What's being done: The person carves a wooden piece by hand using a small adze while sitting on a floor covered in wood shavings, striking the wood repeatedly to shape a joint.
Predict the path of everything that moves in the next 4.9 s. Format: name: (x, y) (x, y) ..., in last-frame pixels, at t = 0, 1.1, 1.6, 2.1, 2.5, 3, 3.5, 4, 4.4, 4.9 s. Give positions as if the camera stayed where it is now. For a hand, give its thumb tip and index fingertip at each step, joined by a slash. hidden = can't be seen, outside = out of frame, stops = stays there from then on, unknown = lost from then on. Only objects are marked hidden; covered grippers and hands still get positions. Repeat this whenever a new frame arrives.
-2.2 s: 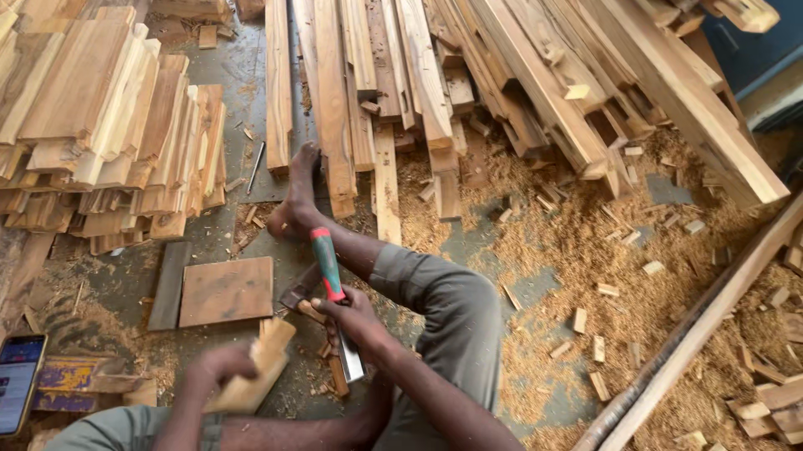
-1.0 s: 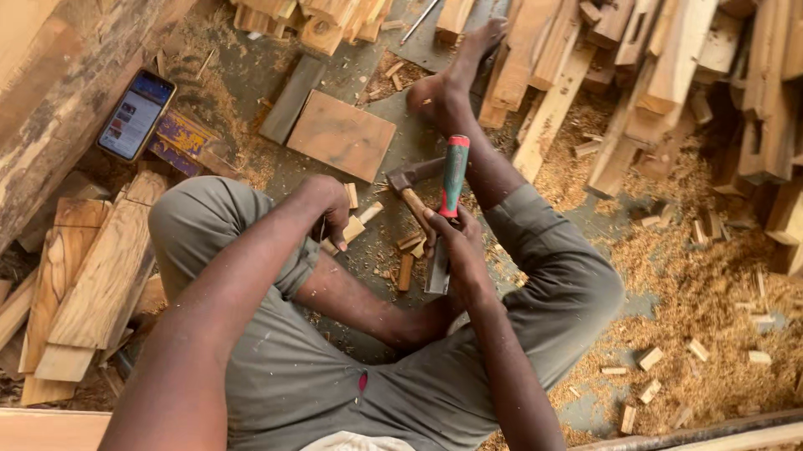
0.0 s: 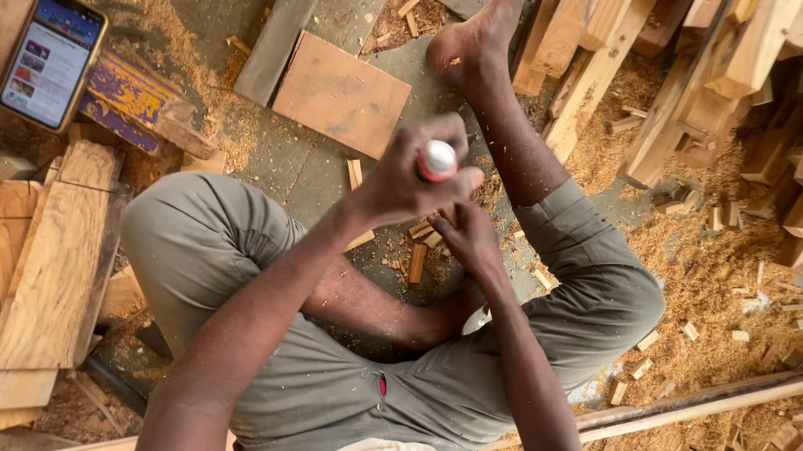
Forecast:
chisel with red and green handle: (438, 169) (597, 195) (560, 310) (499, 343) (492, 331) (506, 281) (607, 171) (599, 205) (756, 329) (612, 317)
small adze with wooden handle: (462, 238) (582, 287) outside (567, 327) (526, 293) (506, 269) (696, 259) (663, 235) (499, 242) (452, 218)
left hand: (475, 177)/(454, 170) (515, 174)/(501, 169) (464, 217)/(437, 225) (450, 237)/(440, 240) (439, 234)/(426, 241) (427, 200)/(411, 213) (518, 152)/(510, 158) (521, 189)/(515, 191) (516, 245)/(502, 230) (498, 196)/(474, 162)
right hand: (432, 223)/(444, 225) (547, 305)/(561, 276) (681, 338)/(693, 352) (563, 345)/(584, 325) (539, 308)/(547, 297) (484, 282)/(500, 260) (643, 263)/(672, 246) (608, 255)/(637, 249) (482, 242)/(497, 221) (494, 259)/(470, 265)

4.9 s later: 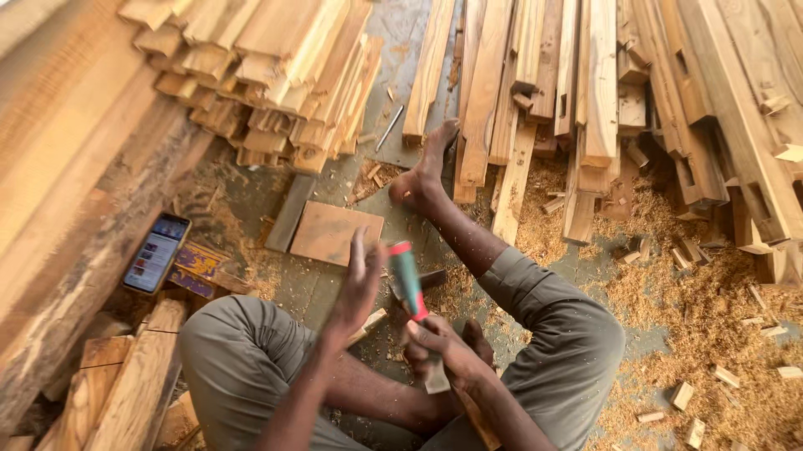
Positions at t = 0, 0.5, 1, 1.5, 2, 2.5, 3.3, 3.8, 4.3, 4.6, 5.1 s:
chisel with red and green handle: (418, 313) (521, 327) (490, 251) (448, 256) (433, 186) (607, 314) (656, 344) (656, 344) (656, 344) (656, 344) (608, 321)
short pale wooden board: (363, 328) (340, 275) outside (238, 9) hidden hidden hidden hidden hidden hidden hidden
short notched wooden board: hidden hidden hidden hidden hidden hidden outside outside outside (543, 249) (351, 281)
left hand: (399, 277)/(383, 260) (344, 269)/(341, 243) outside outside outside (388, 280)/(398, 258) (412, 348)/(419, 319) (426, 326)/(427, 291) (496, 261)/(483, 189) (482, 300)/(474, 232) (346, 303)/(338, 284)
right hand: (420, 328)/(406, 339) (479, 285)/(478, 298) (468, 253)/(462, 263) (440, 153)/(433, 158) (487, 221)/(476, 223) (577, 340)/(587, 332) outside outside outside (485, 248)/(529, 217) (592, 304)/(605, 296)

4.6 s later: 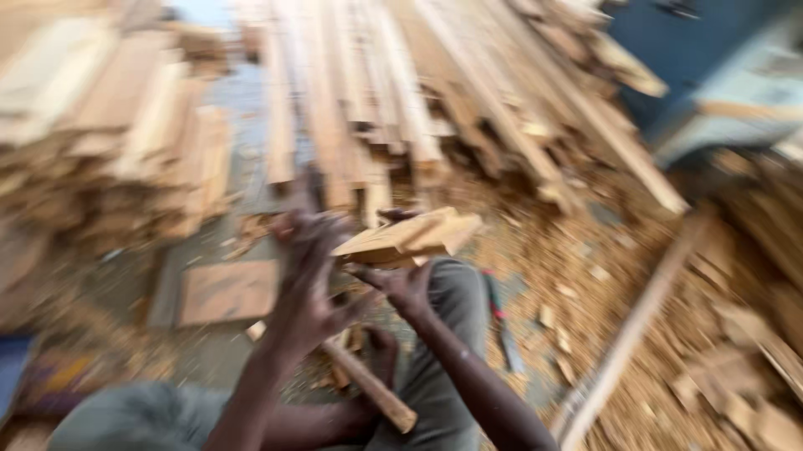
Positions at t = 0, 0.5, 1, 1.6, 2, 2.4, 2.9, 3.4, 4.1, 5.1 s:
chisel with red and green handle: (499, 319) (474, 281) (358, 291) (109, 314) (77, 328) (65, 344) (152, 345) (144, 358) (221, 281) (247, 270)
small adze with wooden handle: (358, 373) (358, 373) (358, 373) (358, 373) (337, 382) (327, 379) (267, 299) (312, 221) (405, 314) (368, 225)
short notched wooden board: (408, 238) (250, 343) (250, 373) stops
left hand: (365, 280)/(342, 227) (251, 367)/(237, 350) (270, 372)/(240, 366) (144, 286)/(164, 300) (149, 290)/(159, 317) (167, 293)/(171, 323) (233, 307)/(229, 327) (230, 321)/(228, 331) (283, 259)/(281, 265) (294, 269)/(290, 268)
right hand: (365, 254)/(393, 221) (464, 277)/(470, 267) (506, 315)/(513, 321) (271, 333)/(260, 313) (315, 378)/(323, 365) (307, 384)/(314, 378) (290, 298)/(281, 289) (278, 279)/(278, 299) (378, 340)/(388, 342) (344, 263)/(355, 263)

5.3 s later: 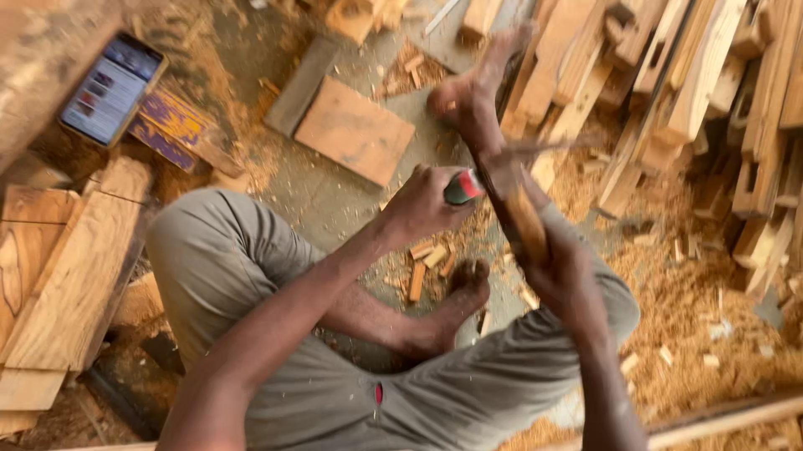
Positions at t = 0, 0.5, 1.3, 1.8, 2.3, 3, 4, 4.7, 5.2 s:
chisel with red and green handle: (454, 193) (294, 223) (304, 247) (322, 259) (345, 222) (360, 212) (347, 236) (337, 233) (321, 231)
small adze with wooden handle: (524, 225) (525, 286) (537, 307) (715, 317) (480, 271) (514, 241) (520, 271) (490, 253) (468, 259)
left hand: (471, 199)/(466, 187) (310, 190)/(295, 198) (322, 221)/(313, 235) (344, 233)/(334, 249) (375, 217)/(357, 210) (385, 207)/(372, 200) (377, 209)/(356, 231) (366, 223)/(341, 204) (352, 224)/(323, 198)
right hand: (513, 253)/(526, 252) (490, 292)/(504, 300) (492, 323)/(504, 325) (605, 325)/(617, 326) (475, 269)/(476, 248) (507, 257)/(529, 213) (496, 291)/(512, 268) (493, 257)/(493, 237) (476, 260)/(475, 249)

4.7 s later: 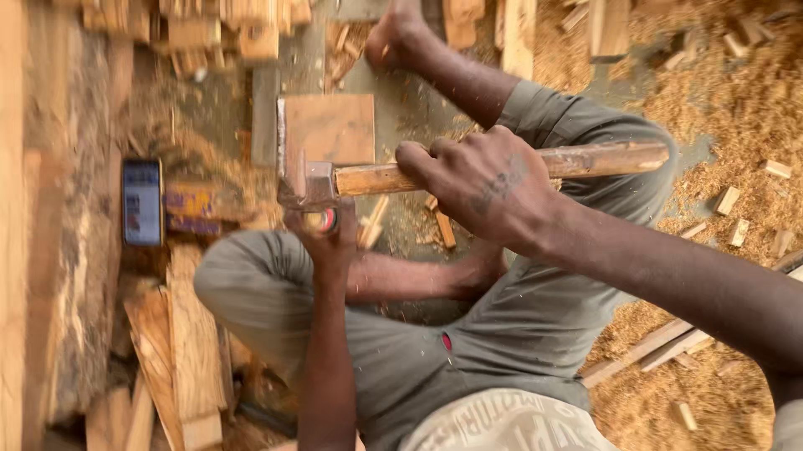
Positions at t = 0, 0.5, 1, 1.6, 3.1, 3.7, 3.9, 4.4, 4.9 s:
chisel with red and green handle: (326, 222) (324, 225) (313, 225) (383, 186) (456, 121) (467, 118) (464, 117) (347, 151) (284, 149)
small adze with wooden handle: (433, 173) (423, 188) (416, 184) (441, 164) (441, 164) (441, 164) (441, 164) (441, 164) (416, 161)
short notched wooden board: (371, 225) (371, 225) (371, 225) (371, 225) (309, 208) (382, 195) (342, 194) stops
left hand: (346, 200)/(316, 196) (347, 205)/(310, 197) (303, 203)/(306, 217) (345, 151)/(345, 138) (348, 207)/(349, 202) (376, 220)/(357, 204) (354, 214)/(327, 204) (318, 121)/(324, 121) (304, 129)/(308, 149)
right hand: (439, 174)/(426, 156) (432, 184)/(424, 175) (441, 193)/(432, 177) (397, 185)/(389, 199) (440, 127)/(444, 142) (447, 118)/(450, 133) (444, 123)/(449, 138) (383, 174)/(371, 146) (411, 179)/(419, 165)

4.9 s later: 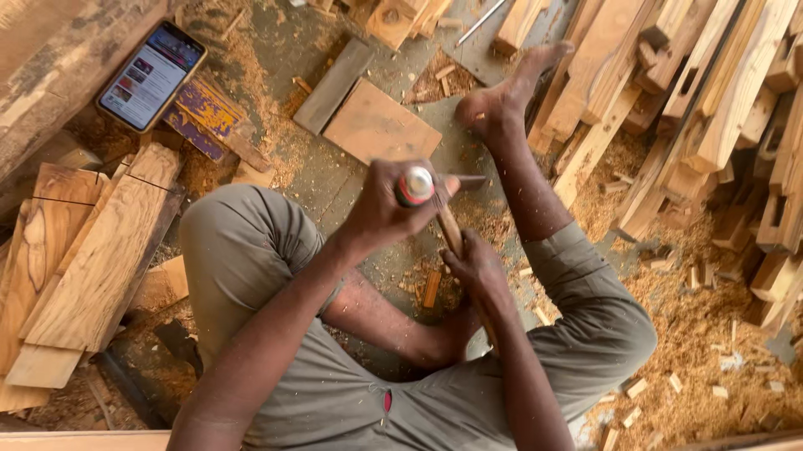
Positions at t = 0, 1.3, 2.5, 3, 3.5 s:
chisel with red and green handle: (415, 189) (352, 250) (384, 234) (386, 225) (385, 242)
small adze with wooden handle: (457, 244) (456, 268) (755, 355) outside outside
left hand: (451, 189)/(434, 202) (375, 241)/(358, 249) (418, 226)/(401, 240) (416, 220)/(400, 227) (405, 233)/(383, 241)
right hand: (443, 256)/(454, 248) (438, 258)/(449, 243) (599, 331)/(673, 326) (765, 380)/(778, 450) (797, 381)/outside

